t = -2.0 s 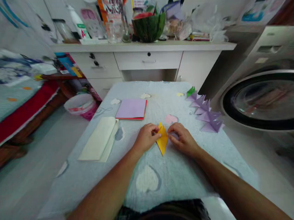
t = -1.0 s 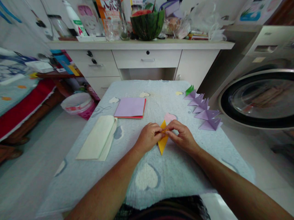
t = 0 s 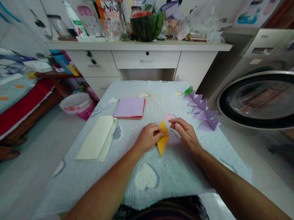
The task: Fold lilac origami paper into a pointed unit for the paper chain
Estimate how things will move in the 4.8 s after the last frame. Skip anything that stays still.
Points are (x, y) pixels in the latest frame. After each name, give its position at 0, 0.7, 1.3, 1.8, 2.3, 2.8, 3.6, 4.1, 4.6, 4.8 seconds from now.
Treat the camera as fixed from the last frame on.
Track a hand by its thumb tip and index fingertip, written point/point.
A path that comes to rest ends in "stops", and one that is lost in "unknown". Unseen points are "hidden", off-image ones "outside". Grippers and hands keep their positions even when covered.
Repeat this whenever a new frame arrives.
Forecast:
right hand: (174, 125)/(169, 124) (166, 131)/(167, 132) (167, 131)/(168, 134) (168, 131)/(169, 135) (168, 133)/(170, 135) stops

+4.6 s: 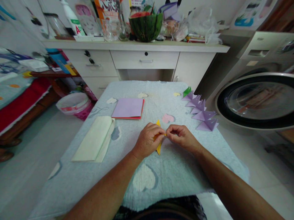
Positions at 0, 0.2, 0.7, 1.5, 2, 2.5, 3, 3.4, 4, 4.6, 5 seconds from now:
left hand: (163, 134)/(165, 136) (163, 135)/(165, 136) (163, 135)/(166, 137) (164, 136)/(166, 138) (165, 136)/(166, 138) (164, 136)/(165, 137) (164, 135)/(165, 137) (164, 135)/(165, 137) (162, 131)/(161, 132) (162, 130)/(162, 131) (163, 131)/(162, 123)
right hand: (167, 135)/(168, 138) (167, 135)/(167, 137) (168, 136)/(168, 138) (168, 137)/(168, 139) (168, 137)/(168, 140) (167, 139)/(168, 138) (167, 136)/(167, 137) (167, 136)/(168, 137) (163, 136)/(163, 133) (161, 133)/(162, 135) (163, 132)/(165, 135)

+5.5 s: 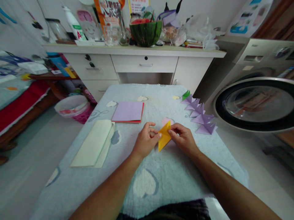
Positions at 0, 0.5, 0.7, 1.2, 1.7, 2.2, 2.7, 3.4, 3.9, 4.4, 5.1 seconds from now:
yellow origami unit: (164, 136) (161, 135) (164, 139) (169, 135) (185, 124) (217, 135) (229, 141) (220, 137) (214, 137) (216, 138) (216, 139)
left hand: (160, 134)/(156, 126) (158, 133)/(155, 125) (159, 136)/(159, 128) (154, 126)/(150, 120) (158, 133)/(156, 125) (158, 134)/(157, 126) (158, 134)/(158, 127) (158, 136)/(159, 129) (158, 137)/(159, 130) stops
right hand: (168, 131)/(169, 131) (172, 133)/(167, 132) (170, 135)/(163, 129) (172, 133)/(168, 133) (185, 124)/(185, 126) (214, 139)/(216, 141) (225, 145)/(226, 147) (214, 134)/(213, 132) (208, 135)/(214, 129) (210, 136)/(216, 131) (218, 139)/(226, 136)

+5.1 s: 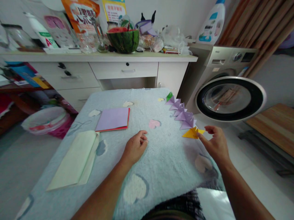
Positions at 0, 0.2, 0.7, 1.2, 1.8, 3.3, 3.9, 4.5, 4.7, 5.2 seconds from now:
lilac paper sheet: (113, 118) (113, 118) (113, 118) (113, 119) (112, 119) (139, 129) (144, 137) (140, 134) (141, 134) (142, 142)
left hand: (146, 141)/(148, 134) (146, 141)/(148, 134) (124, 127)/(123, 120) (126, 128)/(123, 122) (123, 126)/(125, 124) (122, 126)/(121, 125) (126, 130)/(126, 122) (145, 154)/(142, 142) (135, 150)/(138, 146) (133, 149)/(133, 148)
right hand: (198, 133)/(204, 129) (189, 135)/(190, 137) (145, 137)/(143, 134) (147, 138)/(144, 136) (147, 138)/(144, 136) unknown

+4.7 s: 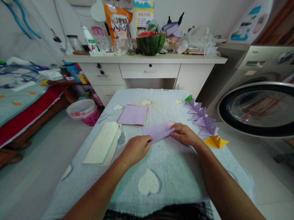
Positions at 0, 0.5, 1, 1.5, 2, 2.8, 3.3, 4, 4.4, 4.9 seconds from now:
lilac paper sheet: (158, 132) (159, 140) (158, 139) (159, 139) (159, 134) (161, 134) stops
left hand: (151, 147)/(154, 143) (149, 145)/(149, 144) (152, 142)/(146, 135) (151, 140)/(150, 138) (151, 138)/(150, 137) (150, 133)/(147, 134) stops
right hand: (171, 134)/(169, 136) (169, 136)/(173, 137) (169, 135)/(167, 127) (168, 134)/(168, 123) (170, 128)/(169, 130) (172, 126)/(173, 129) unknown

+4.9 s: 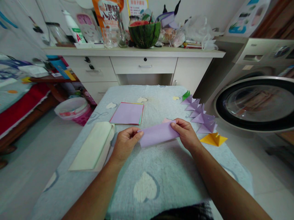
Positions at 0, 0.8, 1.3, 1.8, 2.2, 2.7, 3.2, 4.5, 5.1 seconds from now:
lilac paper sheet: (158, 134) (159, 134) (158, 134) (158, 134) (158, 134) (157, 135) (156, 139) stops
left hand: (143, 133)/(141, 134) (143, 134)/(141, 134) (143, 134)/(140, 134) (142, 133)/(140, 134) (142, 133)/(140, 135) (143, 134)/(141, 136) (141, 138)/(143, 134) (149, 142)/(147, 140) (150, 151)/(146, 140)
right hand: (171, 123)/(173, 128) (171, 124)/(173, 128) (171, 124)/(173, 128) (171, 124)/(172, 128) (171, 124)/(172, 128) (167, 126)/(170, 131) (165, 131)/(167, 133) (157, 139)/(162, 133) (152, 145)/(163, 135)

